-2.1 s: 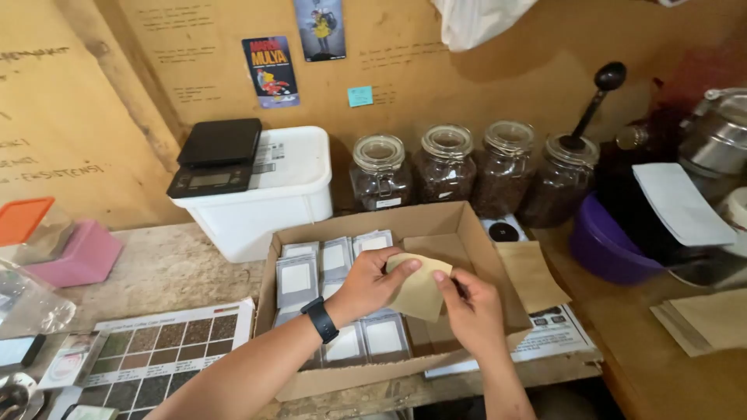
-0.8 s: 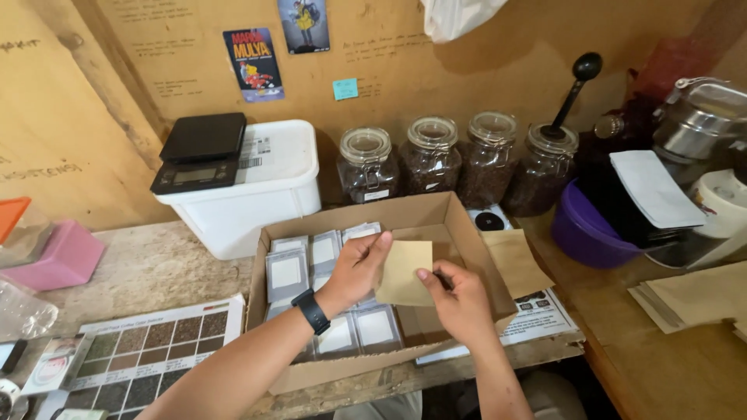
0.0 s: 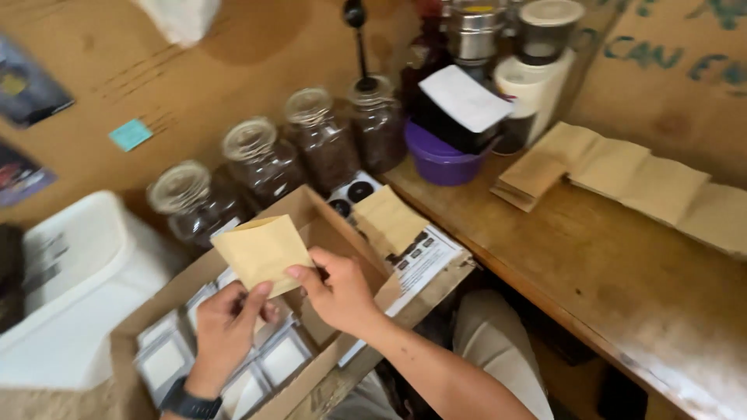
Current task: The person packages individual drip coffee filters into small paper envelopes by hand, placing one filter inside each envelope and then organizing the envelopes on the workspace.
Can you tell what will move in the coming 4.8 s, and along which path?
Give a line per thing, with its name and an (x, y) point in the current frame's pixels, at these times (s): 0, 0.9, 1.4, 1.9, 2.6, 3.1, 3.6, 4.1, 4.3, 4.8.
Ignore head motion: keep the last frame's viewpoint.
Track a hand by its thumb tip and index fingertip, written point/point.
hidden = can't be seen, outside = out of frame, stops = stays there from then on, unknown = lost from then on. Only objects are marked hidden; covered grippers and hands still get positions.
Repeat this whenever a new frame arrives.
brown paper envelope: (264, 254) (581, 217) (564, 212) stops
brown paper envelope: (389, 220) (389, 220) (389, 220) (389, 220) (389, 220) (389, 220) (389, 217) (326, 251) (281, 283) (271, 270)
left hand: (267, 286)/(266, 312) (284, 303)/(286, 315) unknown
right hand: (293, 268)/(302, 277) (579, 236)/(594, 226) (545, 231)/(563, 208) (544, 231)/(562, 207) (504, 242)/(498, 226) (423, 250)/(396, 232) (425, 229)/(405, 226) (341, 229)/(340, 234) (284, 271)/(282, 270) (281, 279)/(277, 273)

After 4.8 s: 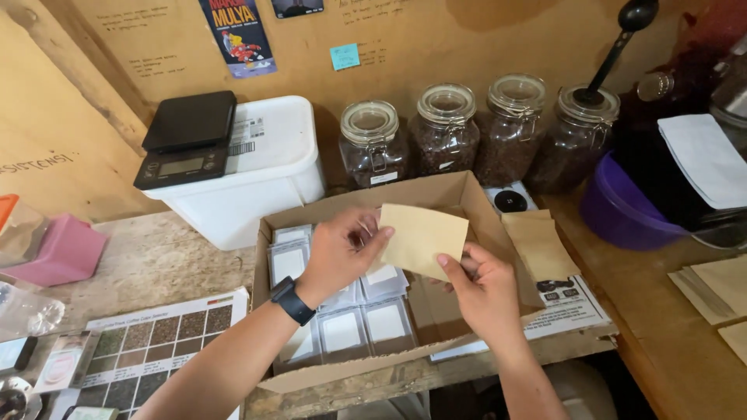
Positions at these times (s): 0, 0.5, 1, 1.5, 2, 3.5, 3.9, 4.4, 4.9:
brown paper envelope: (421, 240) (426, 233) (413, 235) (407, 232) (403, 232) (438, 250) (430, 262) (437, 264) (438, 269)
left hand: (389, 231)/(378, 230) (451, 258)/(432, 262) (435, 257)/(419, 262) (425, 257)/(417, 269) (426, 262)/(416, 272) (437, 288)/(437, 224) (425, 286)/(434, 227) (427, 288)/(429, 222) (427, 289)/(431, 228)
right hand: (440, 257)/(436, 248) (437, 270)/(425, 274) (431, 272)/(416, 251) (430, 274)/(424, 258) (430, 277)/(429, 263) (459, 273)/(441, 254) (445, 280)/(431, 267) (459, 275)/(450, 260) (469, 281)/(441, 267)

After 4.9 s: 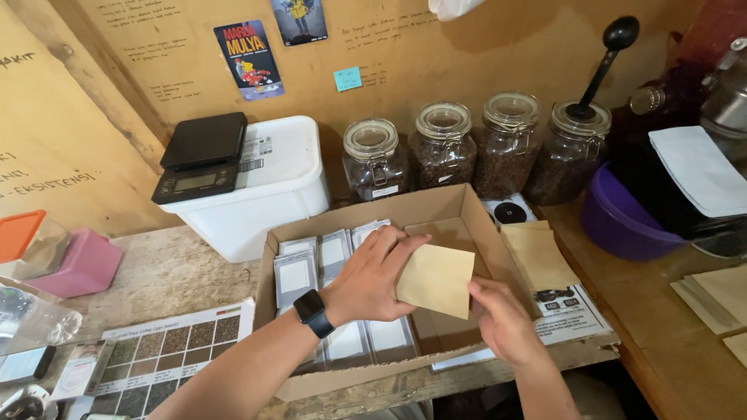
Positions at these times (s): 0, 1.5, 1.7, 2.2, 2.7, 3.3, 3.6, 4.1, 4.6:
brown paper envelope: (437, 280) (386, 239) (384, 241) (388, 241) (389, 243) (392, 241) (395, 240) (395, 241) (412, 245)
left hand: (425, 299)/(428, 240) (376, 216)/(382, 216) (370, 210)/(378, 217) (364, 211)/(381, 218) (365, 211)/(382, 219) (374, 218)/(392, 218) (376, 217)/(393, 218) (383, 225)/(393, 218) (402, 244)/(403, 222)
right hand: (465, 291)/(439, 277) (421, 285)/(413, 263) (412, 290)/(404, 272) (415, 292)/(404, 280) (414, 291)/(405, 280) (413, 293)/(408, 274) (415, 291)/(414, 265) (417, 288)/(420, 262) (447, 271)/(447, 267)

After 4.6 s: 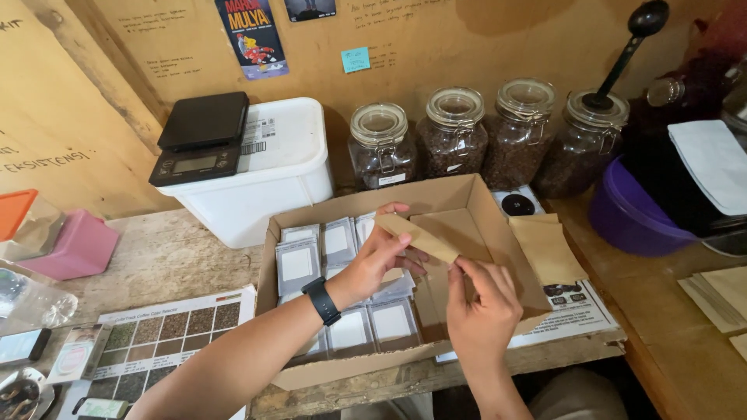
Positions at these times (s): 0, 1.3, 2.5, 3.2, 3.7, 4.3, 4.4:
brown paper envelope: (418, 237) (406, 247) (372, 223) (366, 221) (371, 222) (376, 230) (374, 230)
white drip coffee filter: (392, 321) (392, 321) (392, 321) (392, 314) (441, 285) (428, 272) (426, 272)
left hand: (408, 236)/(408, 213) (402, 235)/(408, 207) (374, 206)/(362, 179) (369, 206)/(359, 178) (361, 201)/(364, 182) (371, 213)/(374, 179) (371, 216)/(374, 179)
right hand: (455, 265)/(455, 261) (408, 297)/(421, 278) (385, 324)/(411, 312) (397, 320)/(401, 297) (446, 279)/(441, 257) (429, 261)/(427, 247) (430, 261)/(428, 247)

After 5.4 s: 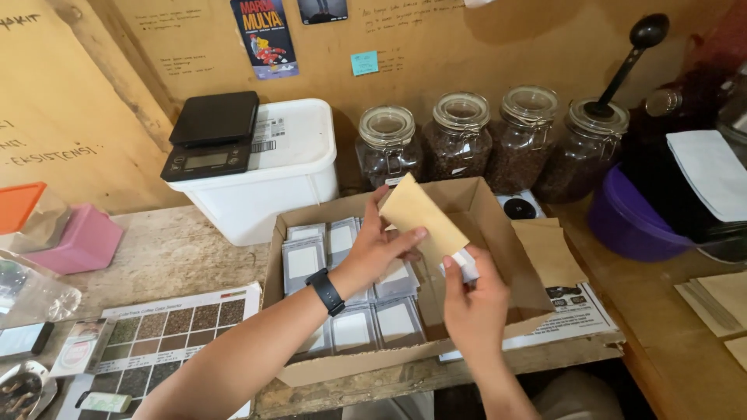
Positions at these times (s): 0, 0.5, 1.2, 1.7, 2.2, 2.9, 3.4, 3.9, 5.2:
brown paper envelope: (423, 219) (395, 230) (398, 232) (400, 235) (400, 235) (399, 236) (399, 242) (396, 250) (410, 248)
white drip coffee filter: (460, 265) (421, 263) (418, 262) (423, 263) (418, 265) (414, 274) hidden hidden hidden
left hand: (420, 232)/(393, 189) (396, 212)/(388, 199) (394, 211)/(395, 205) (395, 211)/(393, 206) (394, 212)/(395, 202) (394, 206)/(402, 202) (397, 222)/(401, 210) (390, 227)/(404, 216) (417, 244)/(420, 228)
right hand: (450, 262)/(456, 255) (433, 273)/(427, 262) (433, 270)/(427, 260) (431, 270)/(429, 264) (420, 275)/(421, 263) (411, 281)/(416, 265) (418, 282)/(418, 259) (414, 287)/(413, 272) (424, 284)/(427, 292)

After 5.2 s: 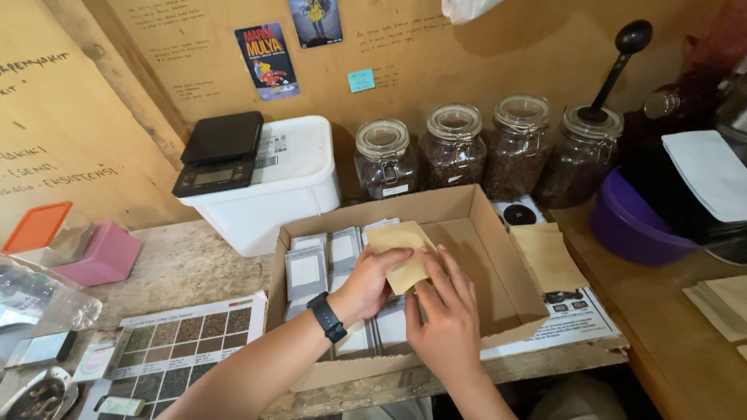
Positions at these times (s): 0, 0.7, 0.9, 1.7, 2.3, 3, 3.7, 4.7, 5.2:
brown paper envelope: (403, 254) (424, 279) (426, 278) (430, 262) (567, 265) outside outside outside outside
left hand: (410, 251)/(414, 235) (402, 257)/(431, 255) (414, 276)/(430, 262) (426, 269)/(429, 257) (440, 289)/(436, 301) (439, 294)/(435, 305) (430, 289)/(428, 300) (440, 310)/(432, 319) (442, 296)/(435, 301)
right hand: (415, 289)/(418, 296) (446, 274)/(448, 269) (447, 273)/(447, 267) (443, 279)/(442, 284) (571, 291)/(575, 276) outside outside outside outside

